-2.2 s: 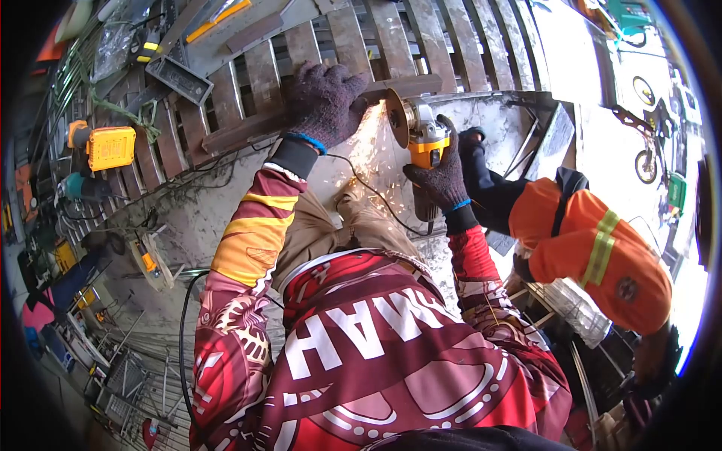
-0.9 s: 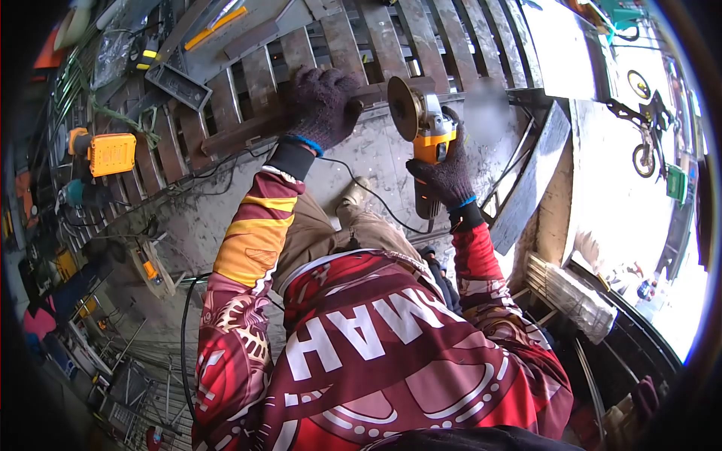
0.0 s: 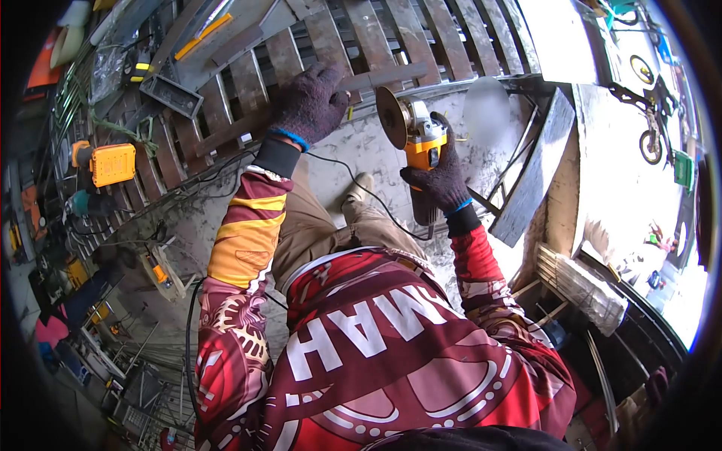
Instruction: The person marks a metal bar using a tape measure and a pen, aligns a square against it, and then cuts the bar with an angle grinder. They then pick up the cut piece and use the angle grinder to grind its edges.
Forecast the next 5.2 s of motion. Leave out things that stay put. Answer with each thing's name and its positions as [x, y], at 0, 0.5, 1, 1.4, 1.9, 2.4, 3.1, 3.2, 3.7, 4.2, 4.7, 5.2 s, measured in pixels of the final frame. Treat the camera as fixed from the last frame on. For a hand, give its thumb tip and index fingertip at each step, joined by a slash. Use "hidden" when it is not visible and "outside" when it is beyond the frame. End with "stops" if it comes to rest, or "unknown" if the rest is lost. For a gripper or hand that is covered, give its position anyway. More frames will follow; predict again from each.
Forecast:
yellow corded angle grinder: [423, 147] [419, 139] [419, 138] [419, 138] [420, 137] [419, 131] stops
long rusty metal bar: [271, 114] [265, 116] [261, 118] [260, 121] [257, 124] [255, 125] stops

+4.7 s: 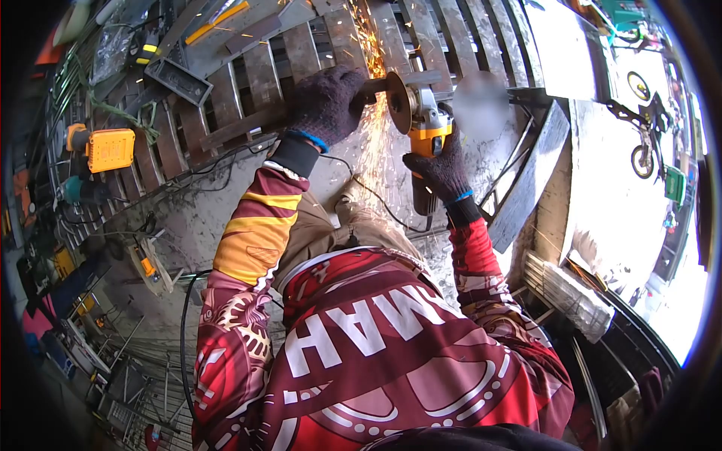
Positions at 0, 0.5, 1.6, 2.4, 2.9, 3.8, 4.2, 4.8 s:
yellow corded angle grinder: [429, 135] [426, 137] [428, 135] [473, 177] [477, 202] [457, 180] [450, 171] [451, 176]
long rusty metal bar: [276, 115] [275, 116] [273, 115] [302, 81] [254, 114] stops
short metal bar piece: hidden hidden hidden [412, 72] [429, 45] [379, 69] [401, 74] [388, 76]
left hand: [358, 98]/[362, 75] [358, 97]/[361, 74] [359, 97]/[361, 75] [359, 39]/[366, 19] [421, 71]/[426, 41] [374, 57]/[361, 25] [410, 81]/[399, 36] [387, 70]/[371, 33]
right hand: [406, 159]/[439, 108] [405, 163]/[437, 110] [406, 160]/[439, 110] [452, 193]/[478, 163] [456, 215]/[479, 191] [436, 201]/[469, 150] [428, 194]/[461, 138] [427, 199]/[465, 142]

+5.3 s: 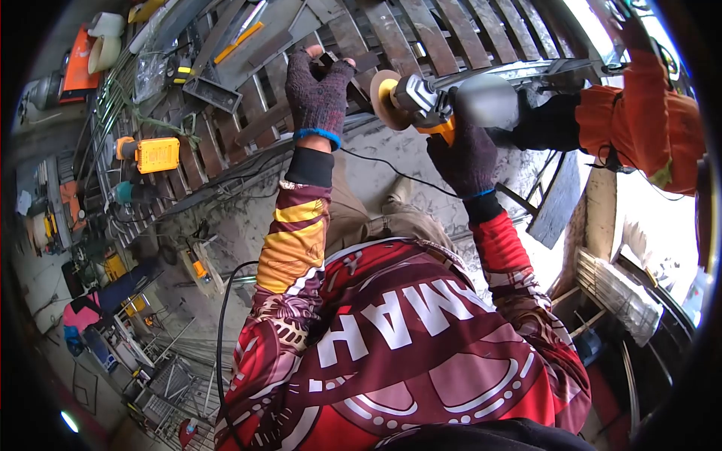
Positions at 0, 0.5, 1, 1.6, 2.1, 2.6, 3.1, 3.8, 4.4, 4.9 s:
yellow corded angle grinder: [434, 116] [409, 114] [346, 133] [249, 217] [228, 242] [237, 226] [208, 205] [208, 207] [197, 190] [253, 194]
short metal bar piece: [342, 74] [315, 88] [244, 152] [179, 248] [177, 260] [179, 246] [203, 255] [197, 240] [207, 248] [162, 193]
left hand: [353, 62]/[324, 51] [317, 72]/[293, 69] [224, 147]/[209, 146] [170, 262]/[161, 258] [173, 269]/[158, 265] [169, 258]/[159, 253] [186, 263]/[183, 260] [187, 254]/[185, 252] [182, 246]/[185, 246] [147, 196]/[145, 195]
right hand: [435, 140]/[455, 92] [417, 136]/[425, 85] [364, 148]/[345, 103] [265, 241]/[227, 194] [248, 261]/[207, 227] [255, 248]/[216, 206] [227, 206]/[182, 191] [224, 203]/[184, 196] [214, 190]/[174, 173] [271, 200]/[238, 175]

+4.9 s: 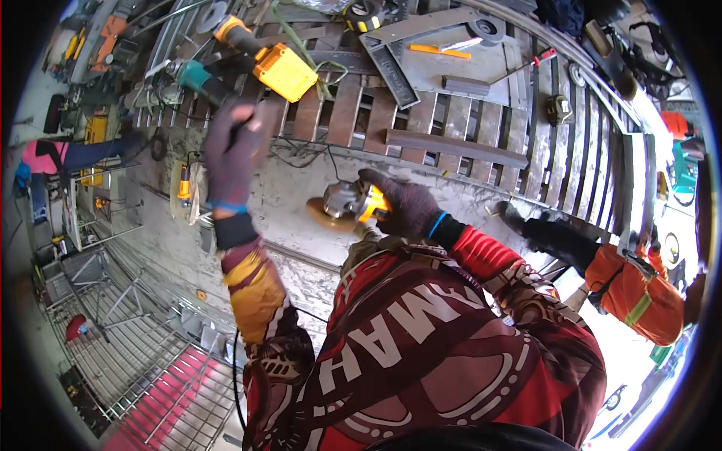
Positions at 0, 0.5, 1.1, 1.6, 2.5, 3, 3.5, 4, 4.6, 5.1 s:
yellow corded angle grinder: [368, 203] [394, 203] [385, 204] [378, 204] [290, 249] [300, 237] [283, 209] [289, 213] [362, 239] [397, 203]
short metal bar piece: [265, 126] [315, 90] [363, 62] stops
short metal bar piece: [465, 88] [465, 88] [476, 91] [246, 147] [241, 261] [238, 255] [255, 269] [258, 274] [303, 120] [365, 60]
left hand: [259, 123]/[254, 118] [377, 37]/[375, 18] [459, 85]/[459, 79] [239, 164]/[250, 142] [233, 267]/[242, 250] [229, 260]/[238, 244] [262, 280]/[263, 282] [267, 283]/[264, 286] [299, 134]/[302, 119] [358, 73]/[353, 44]
right hand: [381, 219]/[365, 174] [414, 222]/[392, 176] [415, 212]/[399, 181] [393, 217]/[367, 175] [307, 252]/[270, 228] [322, 244]/[286, 214] [302, 218]/[272, 184] [306, 223]/[279, 190] [378, 253]/[362, 216] [414, 221]/[401, 175]

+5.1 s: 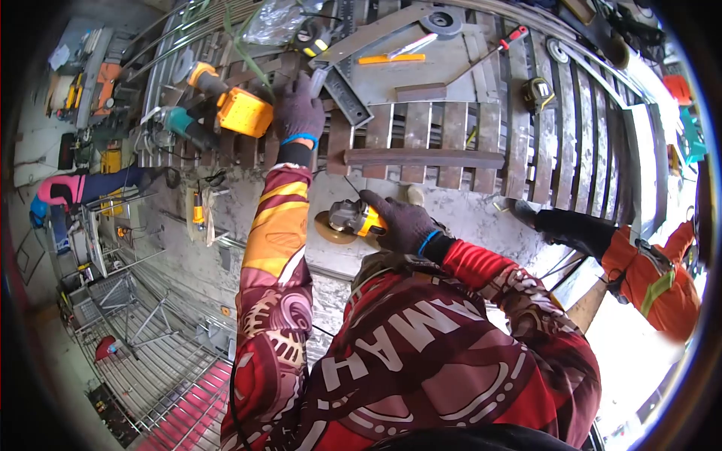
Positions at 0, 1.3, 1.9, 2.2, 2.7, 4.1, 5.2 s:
yellow corded angle grinder: [364, 220] [366, 220] [300, 249] [296, 257] [291, 240] [318, 266] [302, 236]
short metal bar piece: [421, 91] [258, 226] [259, 270] [262, 268] [263, 286] [244, 258] [257, 260]
left hand: [313, 99]/[302, 71] [237, 227]/[259, 210] [252, 271]/[256, 269] [257, 272]/[259, 265] [251, 283]/[260, 271] [249, 267]/[228, 251] [261, 270]/[241, 251]
right hand: [384, 235]/[365, 192] [379, 237]/[363, 189] [316, 255]/[287, 225] [310, 264]/[283, 237] [308, 249]/[280, 219] [329, 280]/[308, 240] [316, 246]/[296, 217]

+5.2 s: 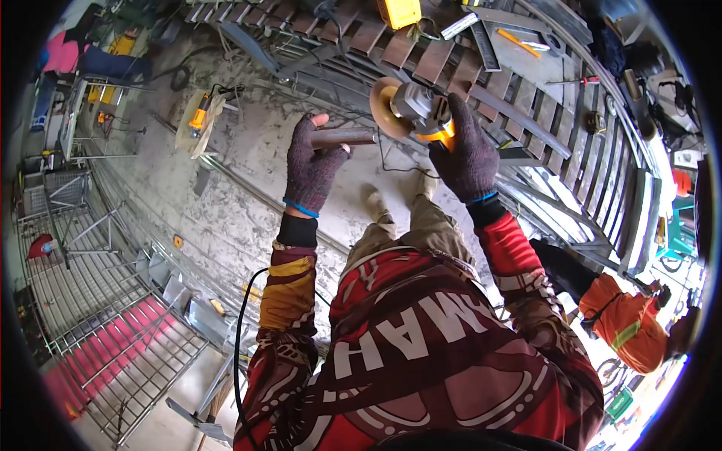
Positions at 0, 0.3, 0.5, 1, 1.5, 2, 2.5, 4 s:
yellow corded angle grinder: [433, 124] [422, 127] [422, 129] [455, 171] [538, 158] [531, 118] [522, 112] [535, 123]
short metal bar piece: [343, 138] [346, 135] [337, 137] [403, 53] [506, 34] [492, 49] [477, 52] [473, 23]
left hand: [346, 149]/[327, 118] [350, 144]/[335, 119] [341, 145]/[325, 121] [407, 61]/[394, 34] [502, 41]/[500, 20] [491, 63]/[483, 38] [479, 62]/[470, 43] [477, 68]/[469, 53]
right hand: [435, 145]/[451, 97] [432, 148]/[440, 101] [430, 148]/[436, 104] [449, 197]/[469, 147] [519, 173]/[550, 139] [514, 136]/[529, 107] [505, 133]/[517, 102] [523, 138]/[529, 119]

